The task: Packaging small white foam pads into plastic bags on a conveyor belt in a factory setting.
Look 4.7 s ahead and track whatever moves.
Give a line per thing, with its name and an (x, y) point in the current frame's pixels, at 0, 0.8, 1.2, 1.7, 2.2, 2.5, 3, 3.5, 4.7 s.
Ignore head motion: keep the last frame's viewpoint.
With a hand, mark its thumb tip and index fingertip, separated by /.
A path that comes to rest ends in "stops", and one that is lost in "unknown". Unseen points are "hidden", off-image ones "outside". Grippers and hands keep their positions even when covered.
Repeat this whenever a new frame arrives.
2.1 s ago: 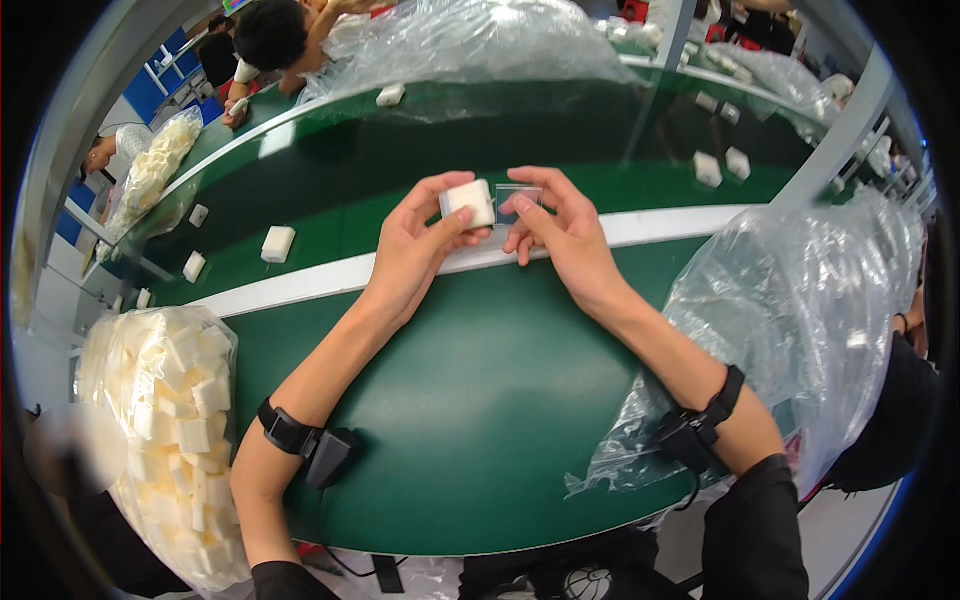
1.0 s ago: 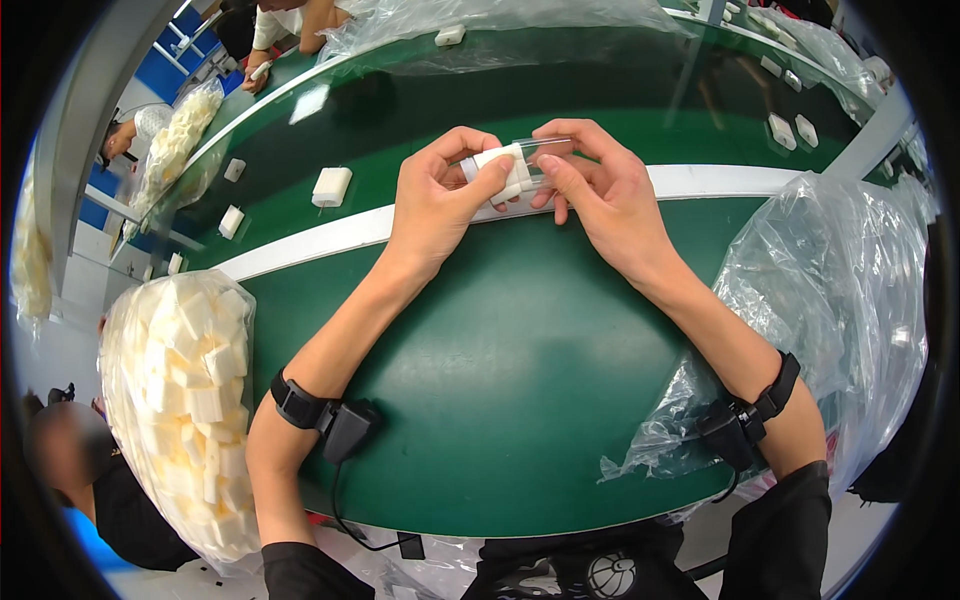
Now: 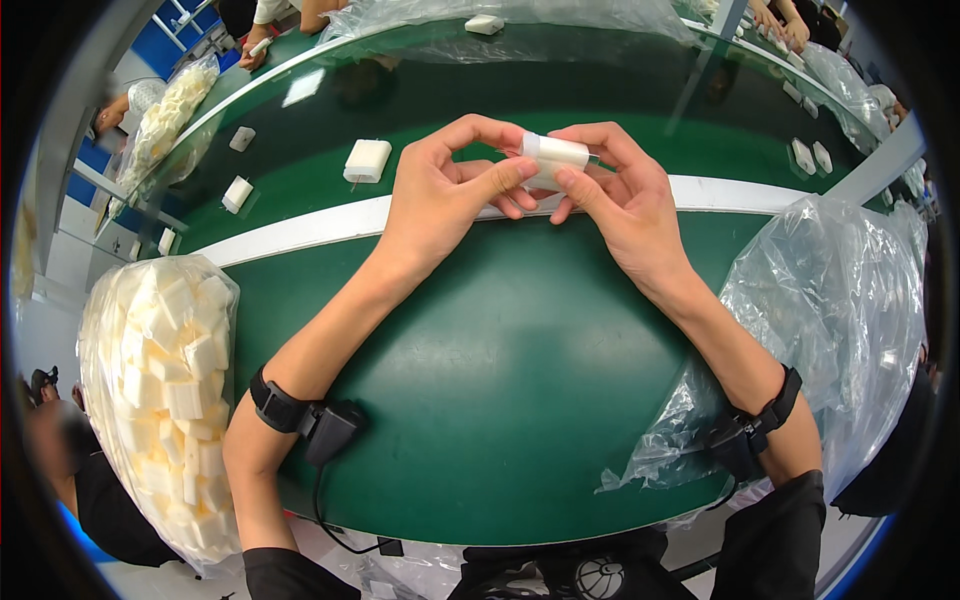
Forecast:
white foam pad on plastic base: (555, 159) (568, 190) (560, 160) (550, 169) (546, 177) (545, 184) (544, 188) (510, 186) (522, 180)
clear plastic cover: (564, 160) (576, 189) (568, 160) (559, 169) (554, 175) (553, 182) (548, 181) (510, 180) (522, 174)
left hand: (528, 164)/(524, 150) (509, 202)/(511, 187) (499, 196)/(503, 165) (490, 183)/(495, 168) (489, 193)/(499, 174) (480, 199)/(486, 194) (504, 234)/(505, 181) (507, 242)/(493, 160) (509, 242)/(498, 146)
right hand: (563, 169)/(553, 145) (541, 201)/(534, 180) (537, 178)/(530, 144) (532, 191)/(527, 155) (529, 191)/(524, 167) (518, 199)/(514, 176) (519, 195)/(522, 150) (523, 246)/(506, 163) (533, 230)/(532, 147)

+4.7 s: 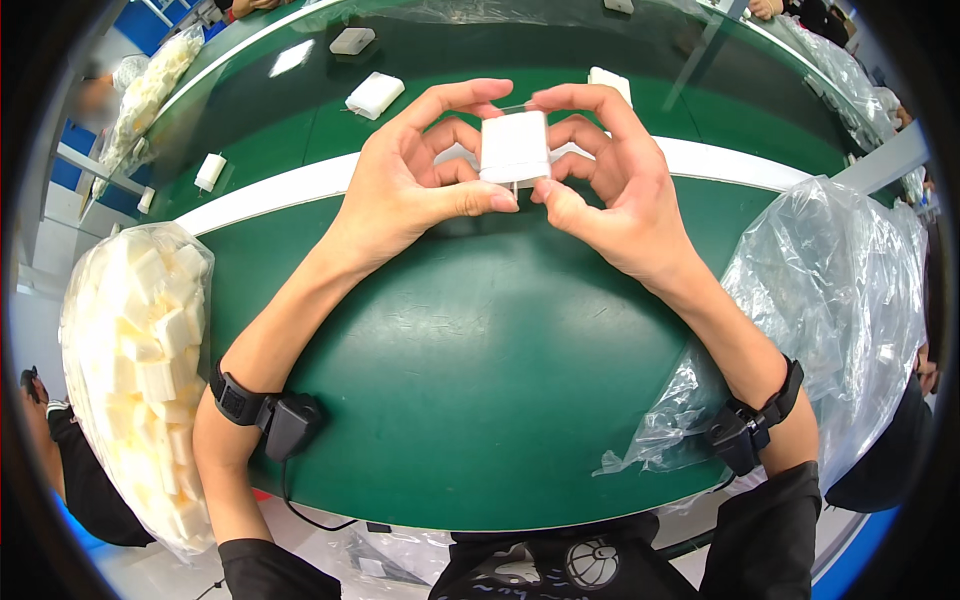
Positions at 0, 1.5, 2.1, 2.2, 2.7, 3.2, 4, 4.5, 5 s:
white foam pad on plastic base: (514, 148) (787, 125) stops
clear plastic cover: (514, 142) (789, 126) stops
white foam pad on plastic base: (374, 94) (374, 94) (517, 62) (543, 66) (512, 83) (523, 95) (530, 121) (525, 133) (530, 138)
clear plastic cover: hidden hidden hidden hidden hidden (687, 352) (589, 139) (578, 138) (583, 144)
left hand: (509, 201)/(498, 100) (476, 140)/(466, 70) (501, 84)/(498, 49) (524, 83)/(526, 47) (493, 79)/(499, 54) (505, 93)/(518, 92) (535, 130)/(537, 127) (537, 118)/(533, 122) (540, 118)/(534, 129)
right hand: (535, 188)/(537, 101) (591, 121)/(624, 64) (784, 444)/(798, 431) (805, 444)/(815, 433) (827, 413)/(826, 420) (688, 395)/(696, 341) (592, 134)/(567, 112) (582, 145)/(569, 118) (580, 147)/(564, 120)

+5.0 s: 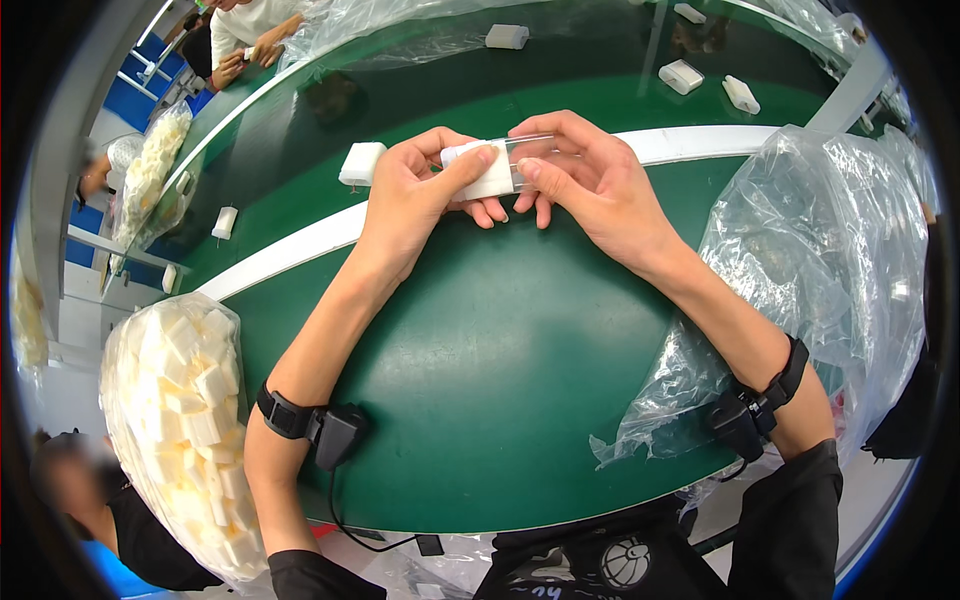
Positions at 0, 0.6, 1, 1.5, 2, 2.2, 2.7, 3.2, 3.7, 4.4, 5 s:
white foam pad on plastic base: (477, 169) (526, 153) (527, 158) (533, 159) (536, 166) (540, 163) (530, 149) (505, 171) (531, 176) (522, 180) (534, 166)
clear plastic cover: (531, 160) (543, 152) (540, 157) (547, 157) (551, 165) (556, 161) (538, 150) (509, 172) (539, 177) (523, 174) (537, 158)
left hand: (488, 146)/(489, 156) (504, 156)/(501, 153) (496, 165)/(503, 138) (493, 164)/(503, 140) (499, 169)/(501, 158) (505, 165)/(504, 156) (515, 183)/(509, 141) (478, 165)/(478, 159) (501, 177)/(498, 175) (514, 223)/(511, 149) (512, 208)/(511, 119)
right hand: (525, 166)/(512, 142) (532, 162)/(522, 141) (533, 164)/(524, 141) (535, 161)/(525, 141) (538, 172)/(527, 150) (538, 168)/(530, 148) (552, 143)/(531, 119) (523, 164)/(511, 147) (537, 174)/(530, 153) (529, 205)/(528, 140) (537, 206)/(532, 131)

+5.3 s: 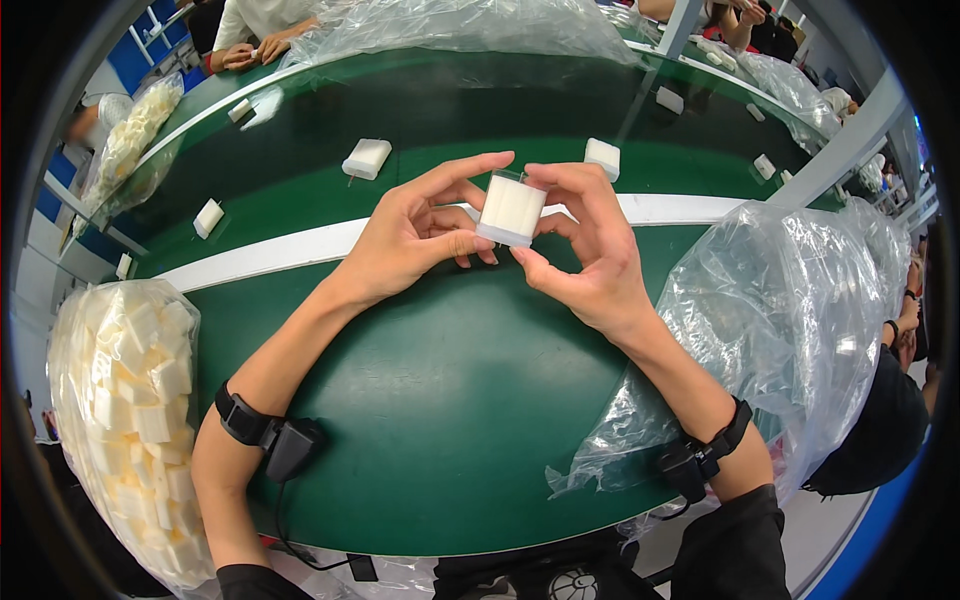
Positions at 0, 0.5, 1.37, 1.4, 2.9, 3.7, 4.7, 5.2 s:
white foam pad on plastic base: (511, 211) (496, 208) (504, 231) (505, 232) (713, 153) stops
clear plastic cover: (513, 204) (497, 201) (504, 225) (506, 225) (713, 153) stops
white foam pad on plastic base: (207, 219) (207, 219) (207, 219) (207, 219) (421, 178) (429, 180) (478, 207) (475, 225)
clear plastic cover: hidden hidden hidden hidden hidden (705, 435) (528, 209) (517, 220)
left hand: (487, 247)/(502, 157) (492, 240)/(498, 159) (507, 268)/(512, 194) (508, 268)/(514, 195) (404, 166)/(418, 149) (413, 167)/(437, 160) (485, 215)/(474, 193) (476, 206)/(472, 204)
right hand: (520, 252)/(529, 174) (512, 254)/(521, 176) (519, 265)/(525, 197) (520, 264)/(527, 198) (764, 421)/(775, 401) (686, 457)/(697, 443) (523, 206)/(511, 191) (510, 219)/(508, 198)

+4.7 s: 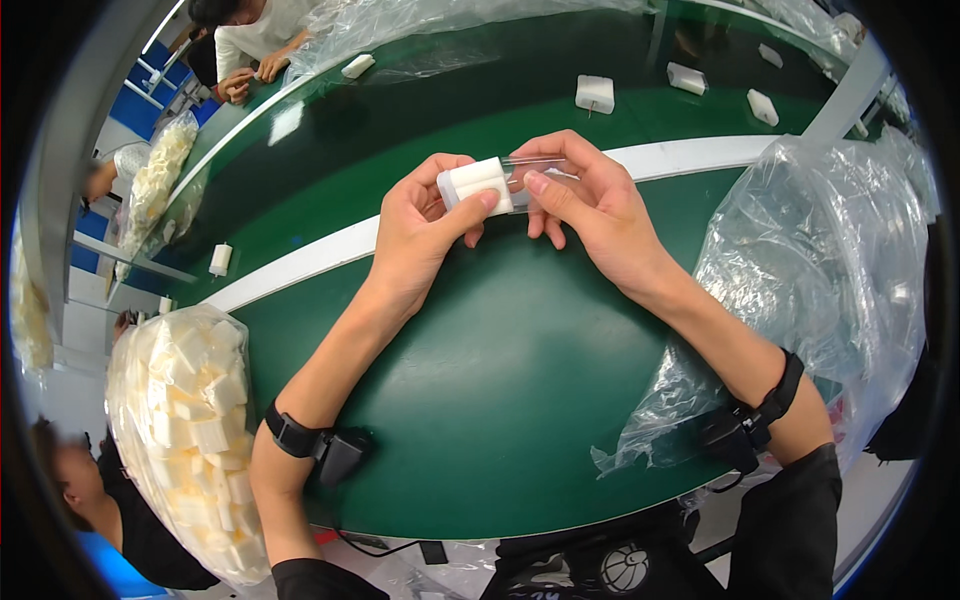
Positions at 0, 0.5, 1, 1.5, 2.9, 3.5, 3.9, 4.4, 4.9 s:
white foam pad on plastic base: (475, 189) (477, 211) (463, 221) (423, 225) (459, 198) (455, 225) (449, 238) (446, 203) (471, 214)
clear plastic cover: (537, 180) (527, 193) (526, 205) (548, 190) (526, 181) (533, 202) (536, 211) (519, 182) (528, 197)
left hand: (495, 194)/(484, 172) (484, 186)/(482, 184) (489, 188)/(482, 199) (478, 176)/(495, 183) (495, 215)/(491, 151) (488, 214)/(489, 192) (490, 218)/(488, 210) (493, 207)/(488, 178) (484, 201)/(484, 182)
right hand: (529, 178)/(518, 163) (518, 194)/(515, 172) (513, 216)/(509, 193) (527, 194)/(517, 179) (521, 210)/(519, 148) (524, 210)/(518, 185) (523, 219)/(517, 199) (530, 187)/(523, 154) (526, 204)/(520, 176)

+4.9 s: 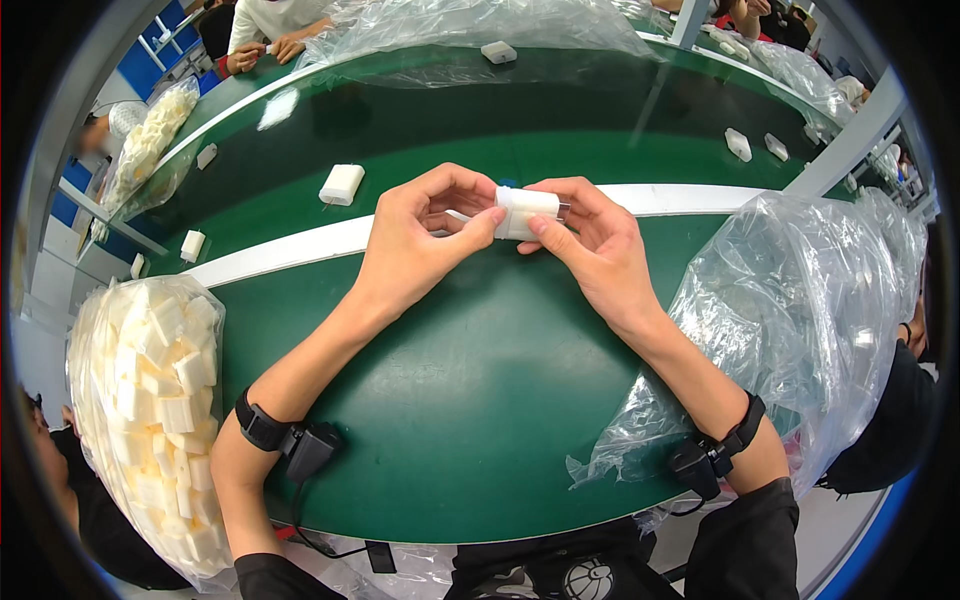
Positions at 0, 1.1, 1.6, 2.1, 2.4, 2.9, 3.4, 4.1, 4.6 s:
white foam pad on plastic base: (526, 213) (536, 220) (515, 240) (530, 224) (535, 219) (519, 215) (543, 222) (630, 134) (630, 134)
clear plastic cover: (534, 214) (543, 220) (518, 232) (531, 218) (536, 212) (520, 209) (544, 216) (632, 132) (632, 132)
white foam pad on plastic base: (192, 244) (192, 244) (192, 244) (192, 244) (192, 244) (192, 244) (192, 244) (192, 244) (315, 180)
left hand: (494, 212)/(493, 195) (499, 228)/(500, 217) (500, 279)/(504, 206) (513, 260)/(502, 191) (507, 265)/(509, 162) (516, 264)/(514, 171) (518, 270)/(525, 219) (429, 177)/(427, 146) (323, 179)/(311, 170)
right hand: (533, 220)/(529, 194) (532, 224)/(529, 206) (519, 254)/(528, 198) (526, 264)/(523, 187) (534, 260)/(536, 176) (533, 255)/(537, 177) (536, 262)/(536, 196) (651, 219)/(677, 168) (777, 453)/(797, 430)

